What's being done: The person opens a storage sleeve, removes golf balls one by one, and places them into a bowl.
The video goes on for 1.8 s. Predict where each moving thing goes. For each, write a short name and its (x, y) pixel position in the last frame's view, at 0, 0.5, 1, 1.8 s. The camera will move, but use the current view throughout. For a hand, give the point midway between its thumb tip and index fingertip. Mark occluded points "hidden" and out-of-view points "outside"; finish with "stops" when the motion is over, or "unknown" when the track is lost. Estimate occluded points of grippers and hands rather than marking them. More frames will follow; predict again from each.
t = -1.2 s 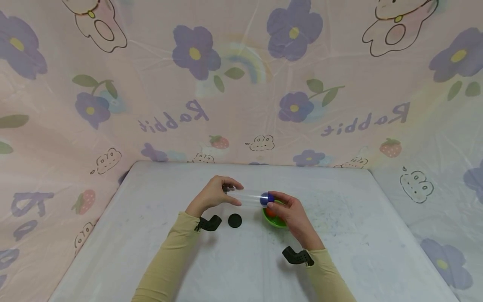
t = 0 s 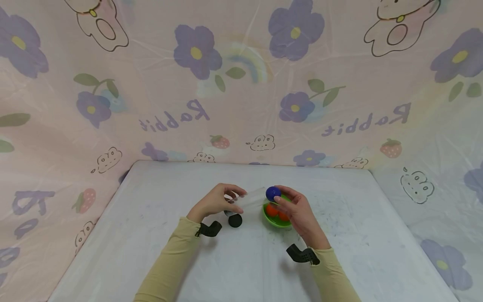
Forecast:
clear plastic tube: (246, 200) (243, 199) (234, 196) (221, 197)
blue golf ball: (273, 194) (279, 196) (282, 204) (281, 209)
left hand: (246, 204) (243, 202) (234, 199) (222, 199)
right hand: (277, 194) (282, 196) (285, 205) (284, 210)

